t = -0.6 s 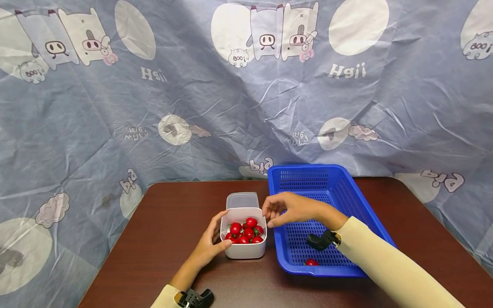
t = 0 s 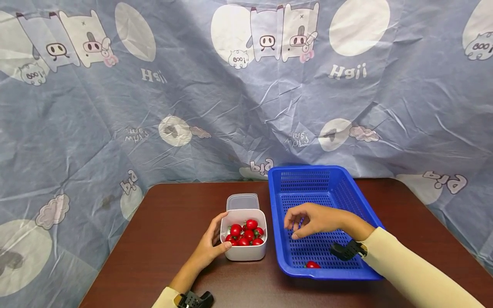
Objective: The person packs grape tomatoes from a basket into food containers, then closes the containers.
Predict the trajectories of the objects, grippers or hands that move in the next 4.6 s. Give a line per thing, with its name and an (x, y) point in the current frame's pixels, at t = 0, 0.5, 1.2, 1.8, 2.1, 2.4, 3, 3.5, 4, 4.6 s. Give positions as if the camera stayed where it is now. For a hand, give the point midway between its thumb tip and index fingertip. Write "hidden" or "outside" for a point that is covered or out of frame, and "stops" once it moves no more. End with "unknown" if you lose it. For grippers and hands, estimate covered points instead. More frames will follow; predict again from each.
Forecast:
red grape tomato: (312, 265) (312, 265) (313, 265) (315, 265) (315, 265) (313, 263) (305, 249) (297, 225) (286, 203) (264, 205)
right hand: (296, 234) (311, 250) (321, 264) (323, 269) (322, 268) (320, 264) (312, 250) (305, 227) (293, 204) (270, 206)

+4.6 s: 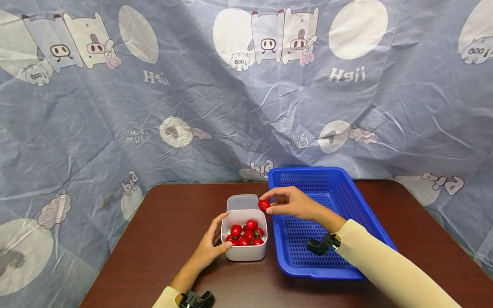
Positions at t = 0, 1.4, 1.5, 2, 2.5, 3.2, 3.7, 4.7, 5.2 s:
white square food container: (245, 237) (245, 237) (245, 237) (245, 237) (244, 237) (228, 239) (222, 240) stops
left hand: (234, 229) (234, 229) (235, 228) (234, 228) (234, 228) (219, 230) (211, 229) (204, 195) (209, 196)
right hand: (270, 207) (259, 217) (259, 216) (259, 215) (253, 210) (236, 202) (224, 183) (248, 181) (252, 185)

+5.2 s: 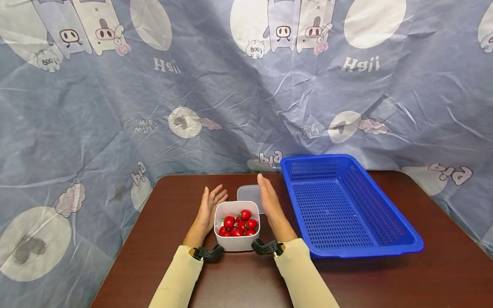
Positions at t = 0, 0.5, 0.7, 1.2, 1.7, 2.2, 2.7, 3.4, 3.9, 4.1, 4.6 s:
translucent square lid: (251, 198) (251, 198) (251, 198) (249, 198) (248, 198) (243, 189) (239, 182) (239, 186) (239, 192) (237, 198) (237, 214)
left hand: (221, 187) (224, 189) (225, 190) (226, 191) (222, 190) (219, 186) (217, 178) (216, 185) (218, 197) (220, 203) (223, 224)
right hand: (265, 176) (272, 186) (276, 185) (273, 187) (276, 187) (271, 181) (267, 179) (264, 182) (264, 191) (259, 197) (250, 220)

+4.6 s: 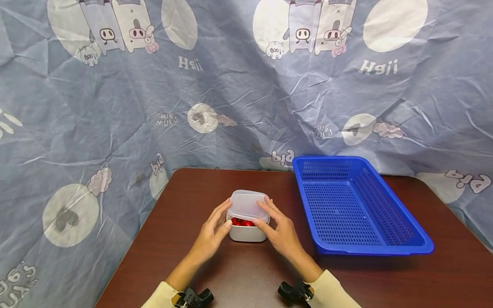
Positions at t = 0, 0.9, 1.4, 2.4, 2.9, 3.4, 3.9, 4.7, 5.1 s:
left hand: (236, 213) (236, 222) (240, 221) (249, 218) (251, 219) (249, 219) (247, 215) (242, 208) (243, 205)
right hand: (262, 212) (260, 221) (267, 201) (272, 203) (262, 205) (259, 209) (255, 211) (256, 213) (258, 208)

